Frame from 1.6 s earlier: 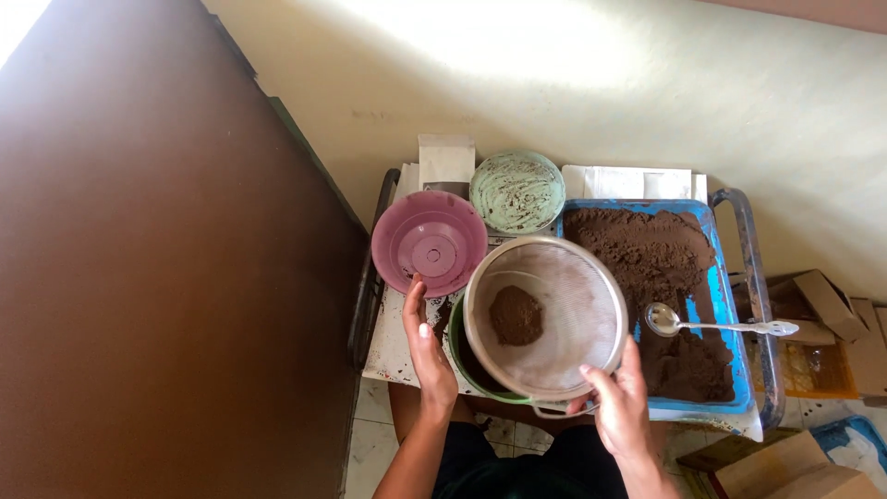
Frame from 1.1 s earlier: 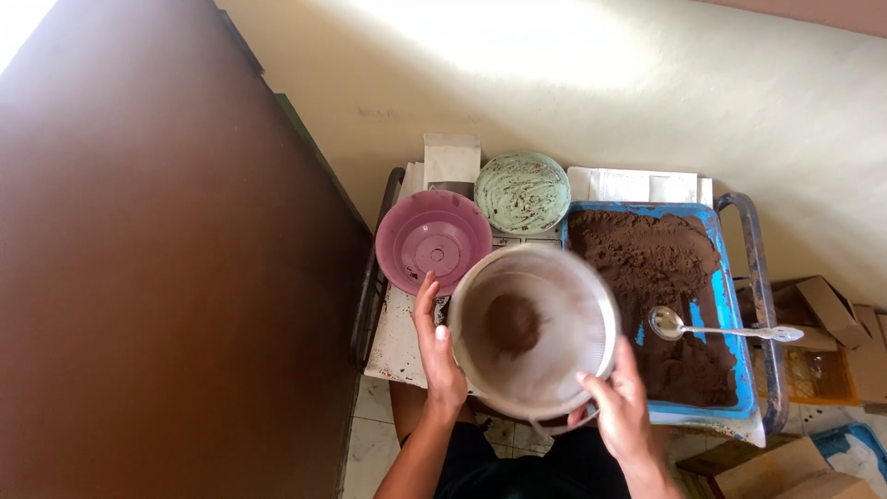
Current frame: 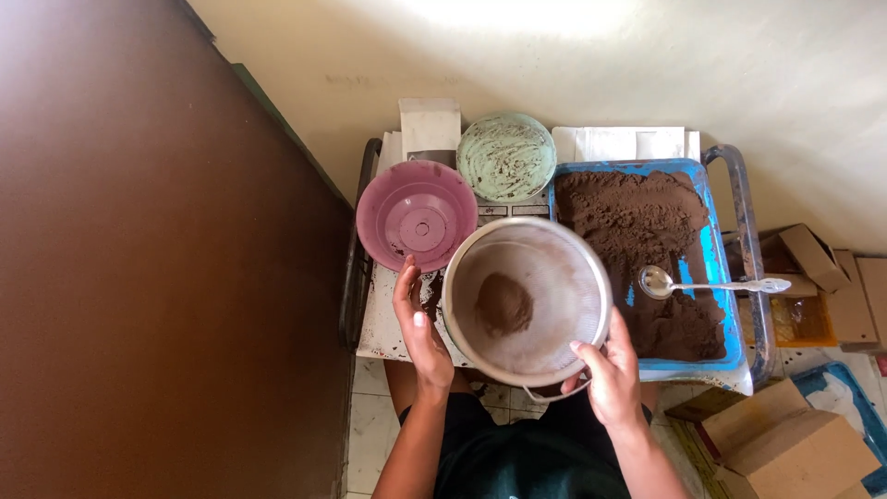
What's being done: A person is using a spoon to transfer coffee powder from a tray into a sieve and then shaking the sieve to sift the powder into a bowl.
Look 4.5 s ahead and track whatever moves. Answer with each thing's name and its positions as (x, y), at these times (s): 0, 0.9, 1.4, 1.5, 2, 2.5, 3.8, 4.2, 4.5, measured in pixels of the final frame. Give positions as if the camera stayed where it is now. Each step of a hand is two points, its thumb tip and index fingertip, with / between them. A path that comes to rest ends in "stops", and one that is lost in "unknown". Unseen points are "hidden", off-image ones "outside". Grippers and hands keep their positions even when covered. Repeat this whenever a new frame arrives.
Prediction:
round metal mesh sieve: (527, 302) (537, 296) (544, 292) (539, 294) (541, 294) (517, 304) (524, 307) stops
left hand: (421, 313)/(415, 263) (474, 349)/(459, 361) (468, 349)/(455, 332) (461, 344)/(444, 354) (465, 345)/(461, 313) (420, 311)/(413, 268) (442, 296)/(437, 264) (446, 303)/(439, 282) (446, 303)/(438, 283)
right hand: (578, 346)/(593, 294) (589, 345)/(594, 297) (591, 345)/(600, 294) (588, 346)/(596, 297) (590, 341)/(610, 296) (562, 353)/(588, 306) (572, 355)/(596, 307) stops

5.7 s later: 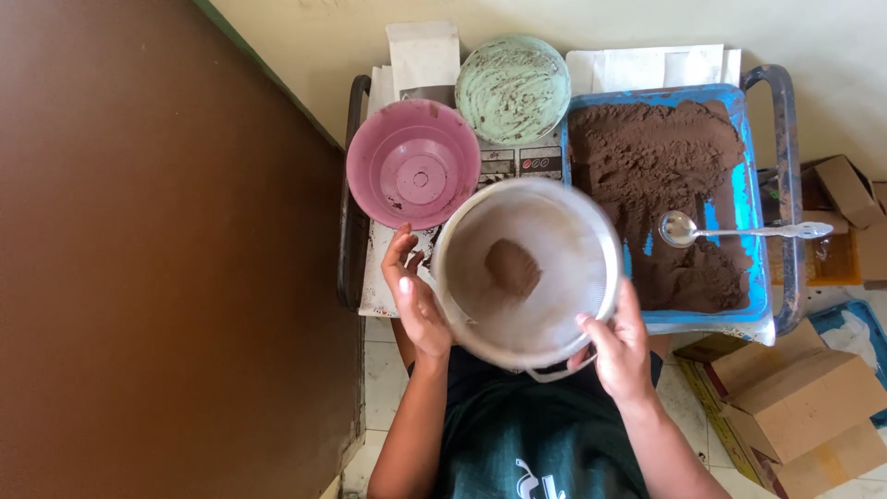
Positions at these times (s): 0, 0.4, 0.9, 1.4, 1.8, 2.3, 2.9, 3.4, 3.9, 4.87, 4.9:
round metal mesh sieve: (527, 273) (533, 267) (541, 261) (544, 257) (550, 257) (551, 252) (560, 246) (559, 238) (541, 250) (564, 228) (573, 223)
left hand: (403, 277)/(406, 229) (425, 270)/(422, 244) (480, 313)/(467, 318) (478, 315)/(476, 292) (472, 306)/(458, 308) (418, 283)/(413, 256) (410, 271)/(413, 225) (396, 270)/(404, 227) (400, 273)/(408, 230) (410, 245)/(420, 200) (402, 246)/(411, 200)
right hand: (584, 317)/(604, 262) (593, 311)/(618, 255) (599, 308)/(620, 259) (599, 306)/(620, 260) (605, 307)/(626, 261) (602, 307)/(632, 257) (603, 306)/(635, 261) (604, 302)/(637, 255) (584, 307)/(610, 257) (611, 285)/(650, 236) (618, 282)/(659, 233)

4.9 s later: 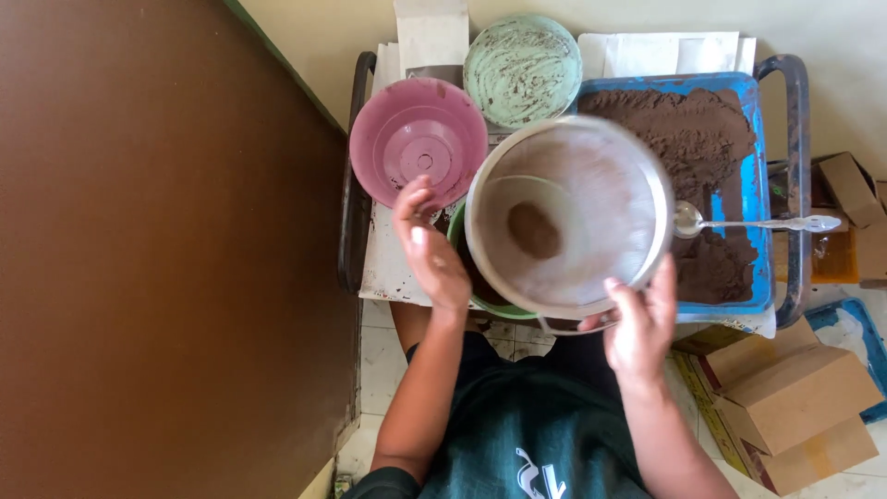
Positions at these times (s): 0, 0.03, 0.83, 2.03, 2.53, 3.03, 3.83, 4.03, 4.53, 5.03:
round metal mesh sieve: (570, 218) (579, 213) (646, 191) (632, 202) (626, 200) (564, 208) (536, 222) (581, 195) (535, 222) (555, 218)
left hand: (416, 228)/(427, 183) (408, 230)/(418, 183) (406, 243)/(409, 207) (446, 327)/(459, 299) (438, 278)/(433, 274) (436, 267)/(405, 183) (399, 240)/(385, 172) (399, 240)/(388, 174) (407, 238)/(403, 173) (414, 237)/(404, 178)
right hand: (616, 276)/(657, 228) (623, 273)/(667, 225) (681, 275)/(720, 221) (672, 279)/(705, 225) (666, 276)/(698, 223) (619, 266)/(654, 219) (597, 277)/(630, 225) (625, 268)/(671, 223) (588, 280)/(626, 229) (608, 271)/(642, 228)

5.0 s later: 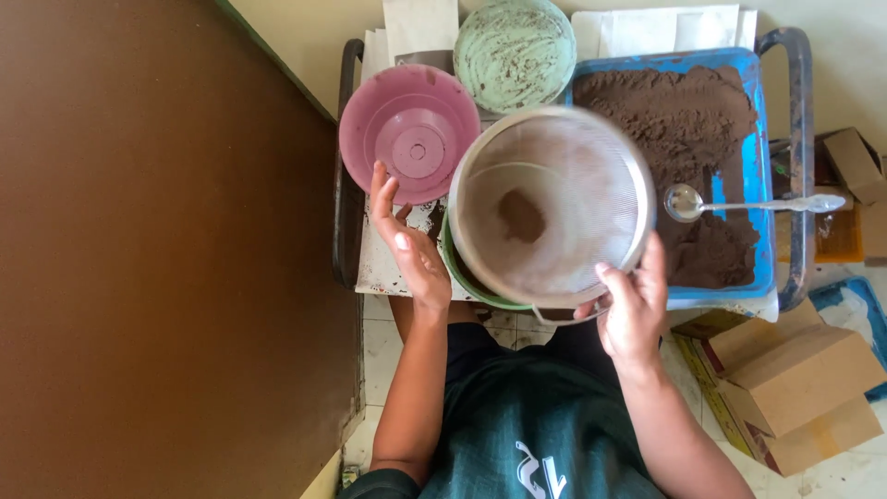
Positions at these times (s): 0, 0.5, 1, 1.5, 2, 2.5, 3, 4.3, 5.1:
round metal mesh sieve: (552, 208) (527, 227) (546, 209) (580, 192) (532, 221) (576, 200) (527, 229) (543, 223) (529, 235)
left hand: (404, 232)/(393, 171) (409, 236)/(404, 172) (399, 231)/(395, 174) (407, 232)/(402, 178) (407, 232)/(401, 180) stops
right hand: (606, 262)/(641, 217) (587, 273)/(616, 221) (600, 265)/(631, 218) (613, 265)/(665, 218) (581, 278)/(619, 224) (615, 265)/(662, 221) (584, 281)/(615, 228) (591, 282)/(631, 224) (584, 286)/(612, 235)

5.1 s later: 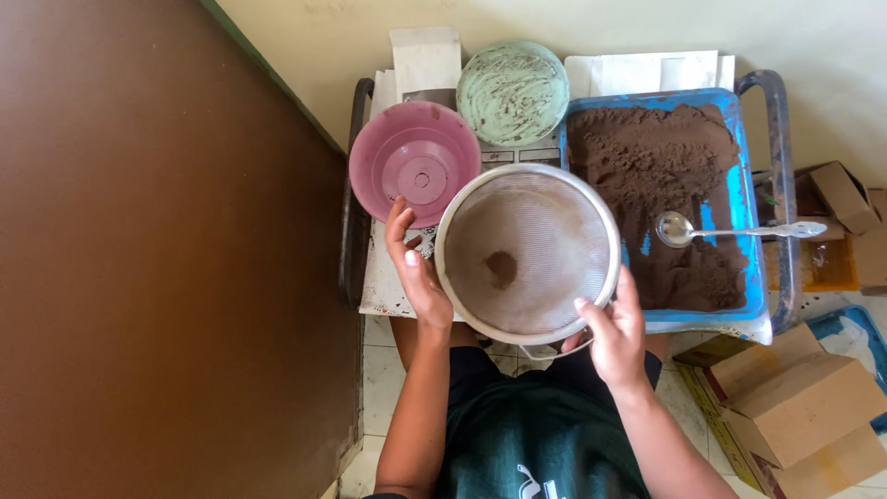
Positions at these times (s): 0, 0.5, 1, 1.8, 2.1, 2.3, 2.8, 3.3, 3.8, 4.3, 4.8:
round metal mesh sieve: (528, 254) (548, 242) (569, 222) (574, 222) (563, 229) (525, 257) (543, 241) (569, 226) (519, 256) (546, 239) (548, 237)
right hand: (581, 302)/(607, 253) (601, 289)/(630, 245) (608, 282)/(647, 241) (611, 280)/(647, 241) (605, 284)/(633, 241) (581, 301)/(603, 249) (597, 286)/(622, 243) (607, 282)/(643, 236) (574, 298)/(600, 247) (599, 288)/(623, 245) (595, 289)/(623, 242)

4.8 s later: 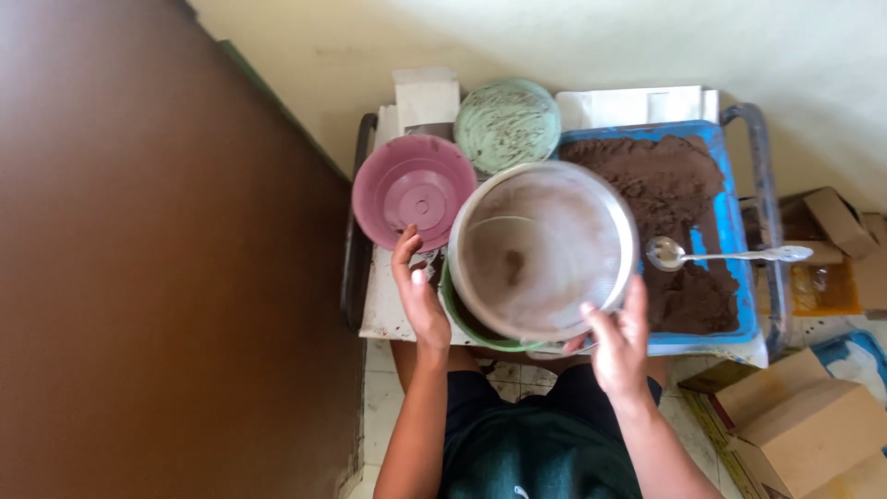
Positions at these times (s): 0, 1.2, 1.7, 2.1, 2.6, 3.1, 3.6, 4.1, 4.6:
round metal mesh sieve: (543, 252) (518, 275) (548, 253) (534, 262) (527, 269) (542, 259) (545, 257) (546, 252) (553, 249)
left hand: (418, 267)/(418, 231) (416, 269)/(422, 232) (418, 269)/(420, 233) (417, 267)/(416, 232) (416, 270)/(417, 234) (483, 314)/(473, 321) (488, 319)/(473, 330) (491, 322)/(479, 291) (427, 273)/(409, 225)
right hand: (589, 301)/(615, 256) (572, 318)/(597, 269) (591, 308)/(621, 260) (582, 311)/(608, 261) (583, 312)/(602, 267) (599, 309)/(615, 269) (598, 308)/(614, 269) (598, 306)/(615, 264) (596, 307)/(627, 264)

